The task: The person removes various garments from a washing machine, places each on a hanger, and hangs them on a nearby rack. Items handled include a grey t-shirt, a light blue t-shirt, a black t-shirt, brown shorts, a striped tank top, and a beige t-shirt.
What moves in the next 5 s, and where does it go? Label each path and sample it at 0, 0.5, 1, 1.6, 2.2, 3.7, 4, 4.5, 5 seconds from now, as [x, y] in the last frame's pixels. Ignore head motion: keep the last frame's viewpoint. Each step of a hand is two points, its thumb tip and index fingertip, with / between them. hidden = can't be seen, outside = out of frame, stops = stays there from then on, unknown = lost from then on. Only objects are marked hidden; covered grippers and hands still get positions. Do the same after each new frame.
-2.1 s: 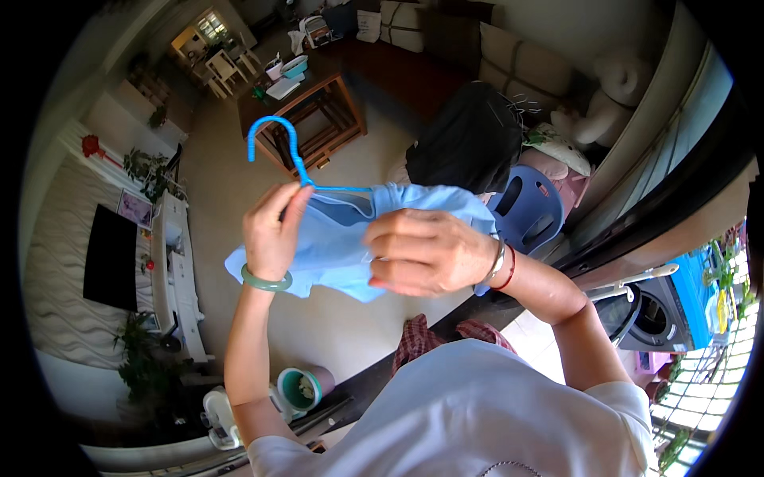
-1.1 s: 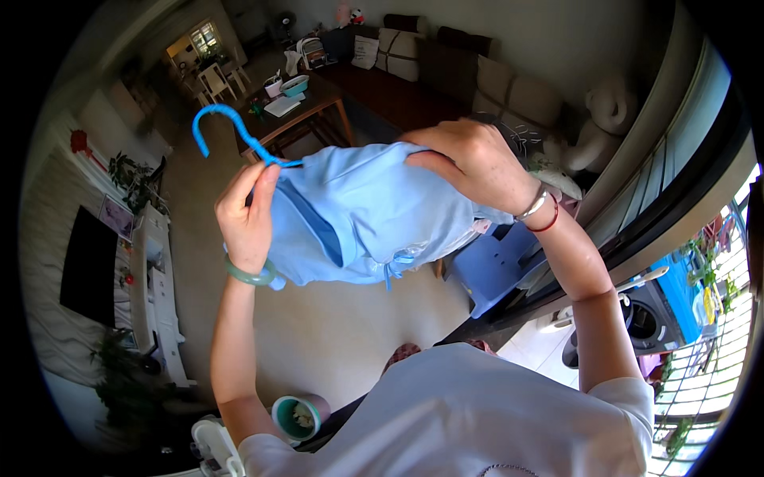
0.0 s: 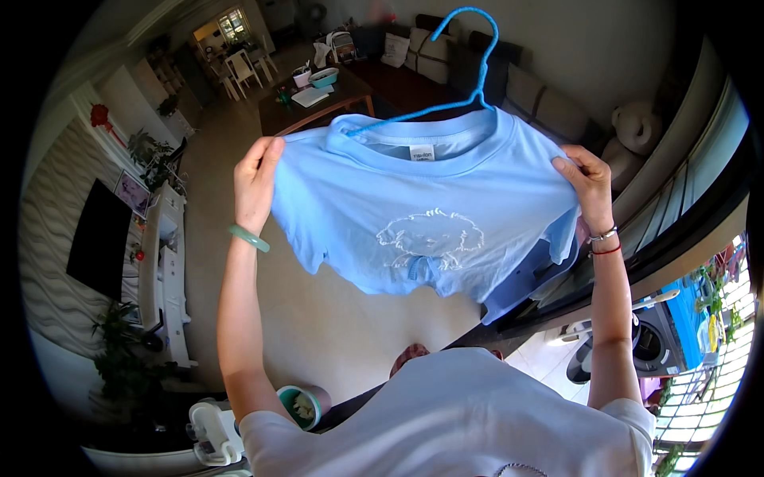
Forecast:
light blue t-shirt: [420, 209] [436, 206] [434, 209] [415, 200] [423, 190] [433, 178] [437, 179] [422, 203] [412, 201]
blue hanger: [474, 105] [464, 113] [448, 98] [434, 104] [407, 83] [451, 72] [457, 74] [431, 139] [433, 130]
left hand: [281, 141]/[284, 147] [349, 142]/[345, 133] [351, 125]/[346, 111] [348, 130]/[343, 120] [347, 105]/[341, 95] [327, 75]/[346, 87] [343, 89]/[346, 81] [353, 114]/[364, 118] [400, 120]/[404, 117]
right hand: [555, 161]/[553, 150] [546, 171]/[548, 159] [571, 175]/[571, 167] [517, 149]/[516, 143] [543, 148]/[546, 138] [523, 128]/[528, 129] [523, 130]/[529, 132] [487, 188]/[493, 189] [468, 178]/[472, 180]

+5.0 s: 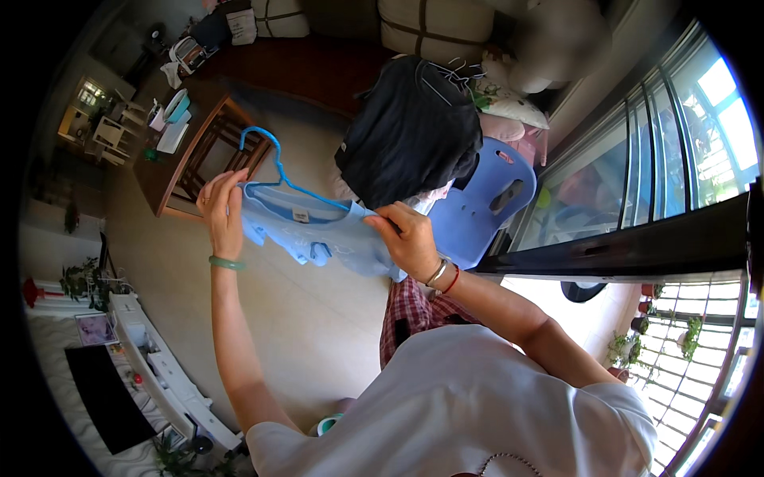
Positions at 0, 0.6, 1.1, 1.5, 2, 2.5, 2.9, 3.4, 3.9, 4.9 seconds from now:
light blue t-shirt: [320, 234] [368, 144] [417, 125] [421, 125] [526, 258] stops
blue hanger: [286, 186] [381, 94] [467, 78] [468, 84] [474, 79] [474, 79] hidden hidden hidden hidden
left hand: [240, 185]/[246, 171] [343, 87]/[346, 81] [440, 68]/[439, 66] [439, 72]/[440, 67] [446, 118]/[456, 125] [556, 312]/[562, 318] [588, 351]/[590, 354] [632, 326]/[632, 327] [632, 278]/[629, 278] [617, 233]/[615, 230]
right hand: [369, 221]/[376, 216] [419, 145]/[423, 149] [485, 117]/[487, 124] [486, 124]/[491, 124] [521, 166]/[502, 160] [574, 364]/[566, 338] [594, 390]/[593, 370] [640, 355]/[635, 340] [651, 303]/[642, 295] [639, 283]/[632, 278]

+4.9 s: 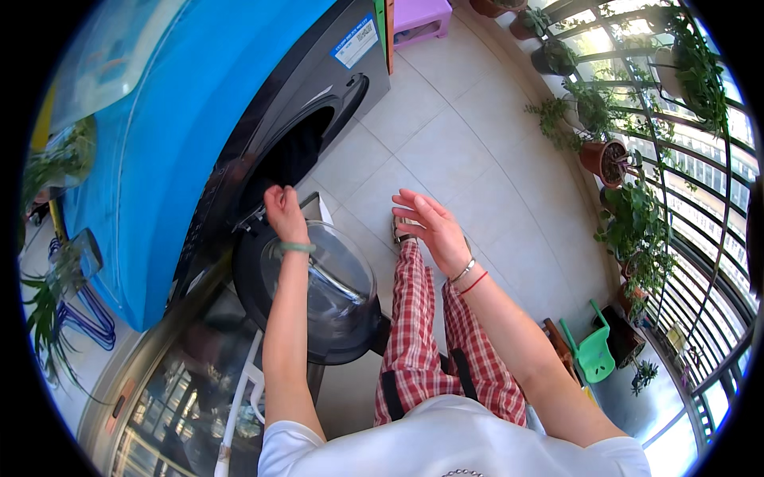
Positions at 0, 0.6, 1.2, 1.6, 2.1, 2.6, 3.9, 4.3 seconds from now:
black t-shirt: [292, 167] [387, 426] outside outside [446, 469] [458, 378] outside outside
left hand: [283, 190]/[277, 190] [324, 459]/[316, 462] outside outside [391, 468]/[386, 460] [451, 415]/[455, 404] outside outside
right hand: [419, 198]/[399, 195] [384, 376]/[366, 348] outside/[377, 447] [411, 463]/[405, 456] outside [510, 389]/[502, 382] outside [522, 437]/[531, 418]

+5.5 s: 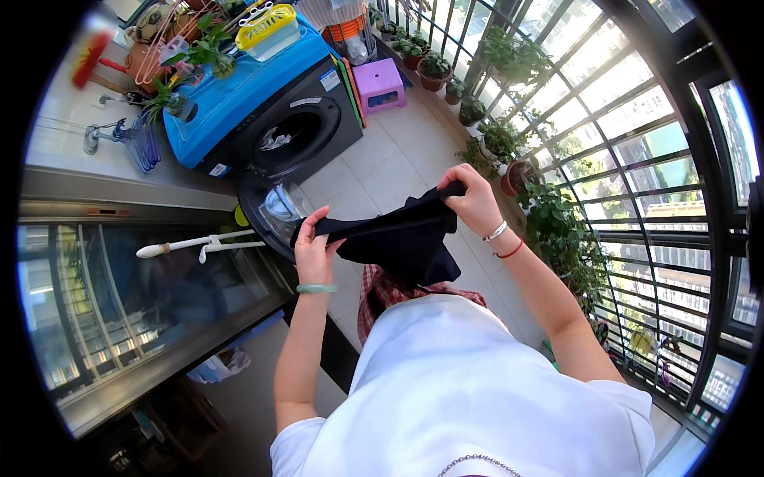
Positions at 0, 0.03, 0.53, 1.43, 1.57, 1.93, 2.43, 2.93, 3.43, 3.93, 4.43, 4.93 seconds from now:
black t-shirt: [400, 238] [398, 232] [361, 147] [371, 66] [369, 63] [363, 66] [357, 82] [380, 68] [371, 36] [348, 36] [366, 28] [368, 29]
left hand: [328, 229]/[328, 208] [329, 227]/[328, 207] [316, 164]/[310, 136] [332, 96]/[328, 82] [332, 89]/[323, 76] [320, 100]/[318, 83] [307, 120]/[310, 100] [380, 103]/[366, 77] [359, 22]/[367, 3] [301, 34]/[304, 38] [320, 33]/[317, 32] [329, 37]/[328, 32]
right hand: [448, 196]/[446, 186] [449, 193]/[448, 183] [420, 140]/[425, 129] [407, 58]/[409, 50] [409, 56]/[410, 46] [407, 56]/[405, 44] [407, 64]/[398, 51] [397, 54]/[395, 43] [388, 45]/[391, 24] [392, 10]/[390, 12] [400, 3]/[394, 7] [406, 24]/[398, 22]

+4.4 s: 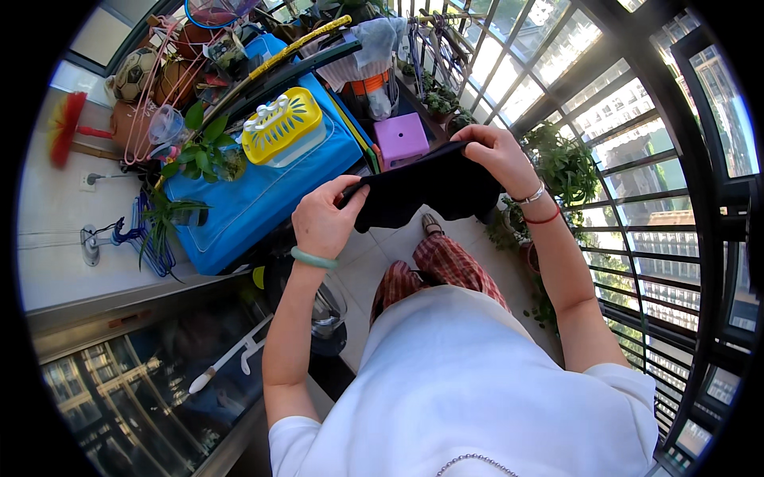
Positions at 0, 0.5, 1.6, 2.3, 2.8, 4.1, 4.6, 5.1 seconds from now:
black t-shirt: [424, 191] [416, 156] [433, 107] [429, 105] [425, 110] [426, 108] [431, 113] [427, 114]
left hand: [362, 190]/[357, 183] [365, 159]/[363, 150] [420, 120]/[416, 110] [419, 121]/[414, 112] [414, 126]/[409, 115] [415, 125]/[410, 115] [420, 129]/[416, 118] [415, 128]/[408, 117]
right hand: [469, 149]/[459, 148] [464, 154]/[454, 147] [437, 47]/[438, 49] [429, 63]/[440, 57] [435, 63]/[442, 62] [438, 58]/[442, 59] [430, 58]/[431, 48] [453, 71]/[454, 54]

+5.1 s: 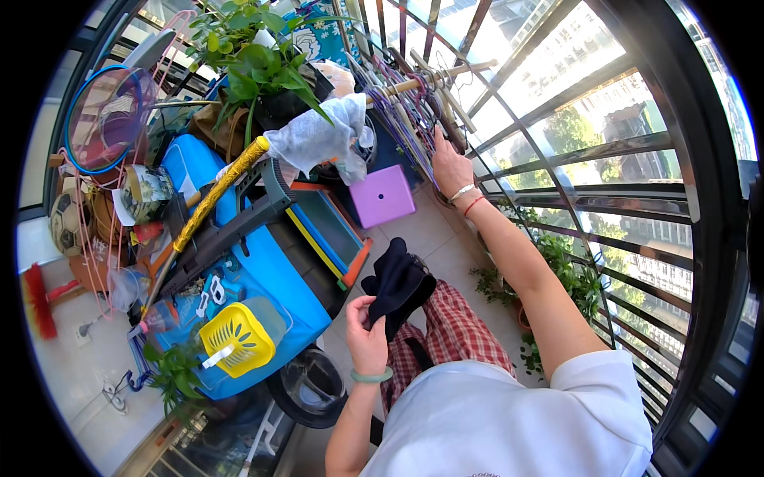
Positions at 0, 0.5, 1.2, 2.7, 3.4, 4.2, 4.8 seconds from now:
black t-shirt: [398, 286] [379, 323] [359, 446] outside outside outside outside
purple hanger: [418, 137] [460, 258] [423, 471] outside outside outside outside
left hand: [383, 312]/[373, 299] [357, 332]/[355, 319] [327, 447]/[317, 439] outside outside outside outside
right hand: [436, 155]/[438, 127] [472, 273]/[476, 252] [449, 473]/[439, 474] outside outside outside outside

